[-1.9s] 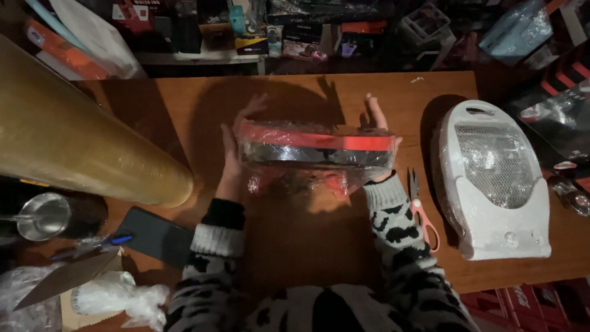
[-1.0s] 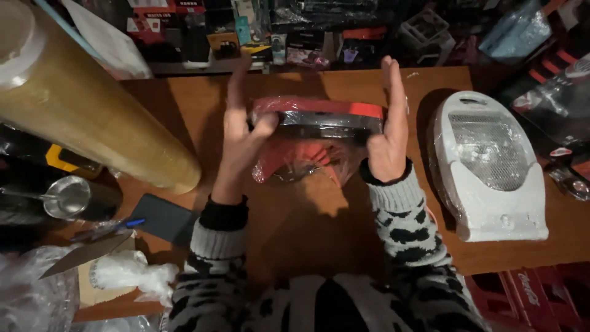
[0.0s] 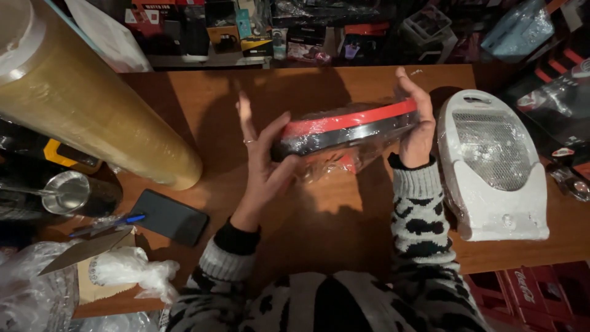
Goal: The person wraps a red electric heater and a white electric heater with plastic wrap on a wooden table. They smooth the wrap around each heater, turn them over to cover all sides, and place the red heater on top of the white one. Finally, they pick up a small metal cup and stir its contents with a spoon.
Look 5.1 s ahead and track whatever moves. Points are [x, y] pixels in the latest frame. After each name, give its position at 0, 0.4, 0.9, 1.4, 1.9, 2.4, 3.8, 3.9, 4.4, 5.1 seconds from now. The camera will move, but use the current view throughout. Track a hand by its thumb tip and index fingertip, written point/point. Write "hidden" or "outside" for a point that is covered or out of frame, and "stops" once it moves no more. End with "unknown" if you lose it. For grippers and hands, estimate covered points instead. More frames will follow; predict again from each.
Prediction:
red electric heater: [341, 135] [340, 137] [339, 138] [351, 139] [310, 137] [308, 138] [305, 138] [305, 139] [327, 140] [324, 140]
left hand: [295, 154]/[286, 117] [290, 158]/[278, 118] [284, 158]/[271, 115] [294, 167]/[281, 124] [236, 120]/[242, 94] [232, 136]/[240, 97] [231, 136]/[239, 99] [232, 132]/[240, 100] [270, 155]/[257, 113] [259, 144]/[246, 108]
right hand: [429, 125]/[404, 78] [427, 124]/[402, 78] [422, 132]/[403, 83] [439, 127]/[412, 80] [383, 144]/[400, 90] [375, 150]/[399, 100] [372, 153]/[413, 112] [371, 154]/[414, 112] [401, 145]/[424, 103] [399, 137]/[395, 101]

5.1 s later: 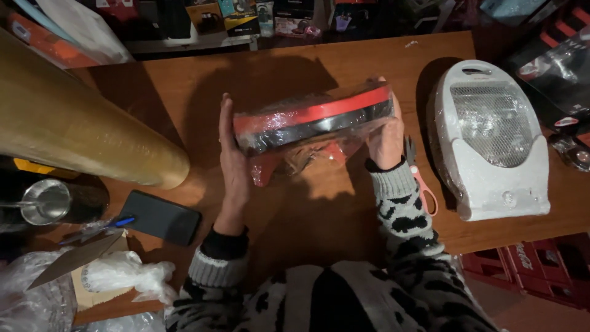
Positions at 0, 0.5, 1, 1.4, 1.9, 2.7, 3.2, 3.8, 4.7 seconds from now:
red electric heater: [312, 129] [339, 117] [330, 126] [308, 142] [303, 141] [348, 119] [358, 113] [360, 113] [360, 101]
left hand: [242, 138]/[226, 99] [290, 168]/[247, 125] [272, 167]/[221, 122] [229, 161]/[223, 116] [225, 160]/[222, 112] [298, 182]/[265, 142] [316, 187]/[283, 155] [326, 207]/[300, 168] [286, 109]/[273, 86]
right hand: [391, 122]/[386, 83] [408, 91]/[391, 68] [404, 113]/[388, 92] [389, 149]/[385, 109] [386, 152]/[385, 115] [400, 93]/[391, 75] [394, 84]/[406, 65] [337, 165]/[445, 122] [344, 147]/[410, 104]

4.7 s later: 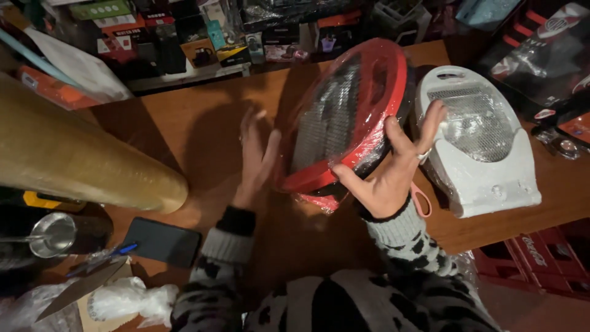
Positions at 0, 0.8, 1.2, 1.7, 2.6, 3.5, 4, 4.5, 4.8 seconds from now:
red electric heater: [343, 120] [342, 123] [321, 139] [316, 156] [315, 153] [315, 135] [317, 134] [312, 130] [311, 127]
left hand: [276, 132]/[262, 112] [320, 54]/[326, 57] [269, 83]/[289, 96] [237, 145]/[254, 148] [242, 183]/[236, 162] [250, 183]/[250, 163] [253, 181]/[249, 161] [249, 175]/[249, 157] [248, 172]/[249, 153]
right hand: [334, 164]/[389, 119] [338, 160]/[393, 122] [347, 171]/[386, 121] [378, 158]/[423, 124] [381, 165]/[412, 141] [375, 162]/[381, 139] [376, 163]/[377, 139] [371, 155]/[376, 132] [369, 153]/[373, 130]

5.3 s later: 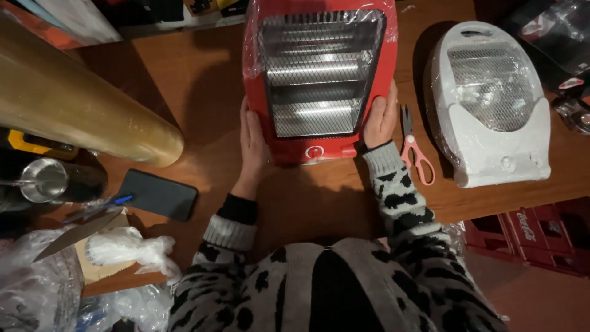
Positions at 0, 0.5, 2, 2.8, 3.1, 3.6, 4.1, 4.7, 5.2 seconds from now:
red electric heater: [318, 66] [317, 69] [304, 66] [300, 67] [299, 69] [296, 65] [302, 61] [314, 65] [304, 61]
left hand: [250, 112]/[250, 93] [249, 116]/[247, 99] [238, 119]/[238, 103] [236, 120]/[239, 104] [236, 121]/[240, 104] [234, 118]/[236, 101] [237, 115]/[237, 99] [230, 53]/[207, 13] outside
right hand: [380, 95]/[385, 71] [380, 98]/[395, 70] [370, 112]/[378, 87] [367, 116]/[374, 89] [366, 117]/[374, 88] [364, 113]/[371, 85] [368, 110]/[373, 86] [397, 73]/[417, 30] unknown

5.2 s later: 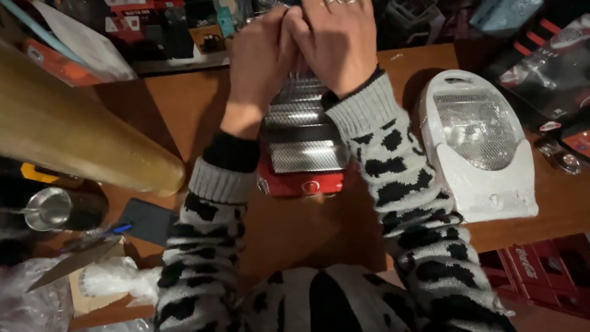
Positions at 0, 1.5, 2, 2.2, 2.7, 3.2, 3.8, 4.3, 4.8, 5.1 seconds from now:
red electric heater: [306, 109] [306, 111] [304, 108] [308, 107] [312, 108] [313, 107] [318, 112] [319, 110] [317, 111] [313, 114]
left hand: [294, 15]/[292, 13] [291, 22]/[293, 16] [290, 21]/[292, 15] [288, 20]/[290, 14] [287, 16]/[288, 12] [290, 23]/[290, 19] [266, 75]/[254, 50] [262, 95]/[249, 69] [257, 119]/[244, 93] [255, 140]/[241, 114]

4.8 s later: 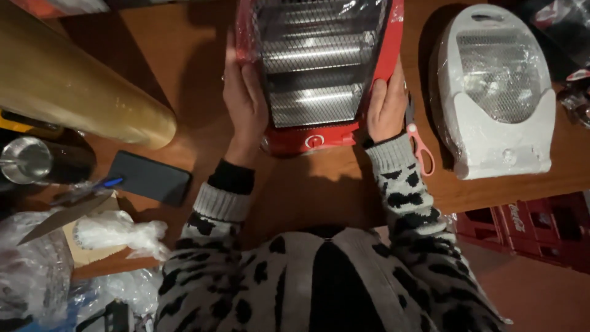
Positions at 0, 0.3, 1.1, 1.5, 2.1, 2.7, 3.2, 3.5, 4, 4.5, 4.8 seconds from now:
red electric heater: [317, 57] [312, 62] [312, 72] [314, 76] [313, 75] [312, 76] [310, 76] [299, 75] [303, 78] [307, 82] [312, 83]
left hand: [247, 65]/[231, 32] [246, 90]/[229, 60] [280, 141]/[250, 119] [280, 141]/[256, 123] [273, 143]/[255, 127] [278, 152]/[260, 131] [269, 149]/[256, 131] [242, 127]/[236, 106] [233, 102]/[225, 86] [288, 148]/[281, 145] [291, 147]/[286, 143]
right hand: [382, 79]/[395, 51] [373, 103]/[383, 75] [310, 142]/[320, 141] [309, 139]/[321, 142] [365, 137]/[370, 125] [345, 147]/[360, 119] [343, 148]/[353, 124] [326, 169]/[328, 142] [310, 167]/[309, 153] [305, 146]/[308, 143] [308, 141]/[310, 142]

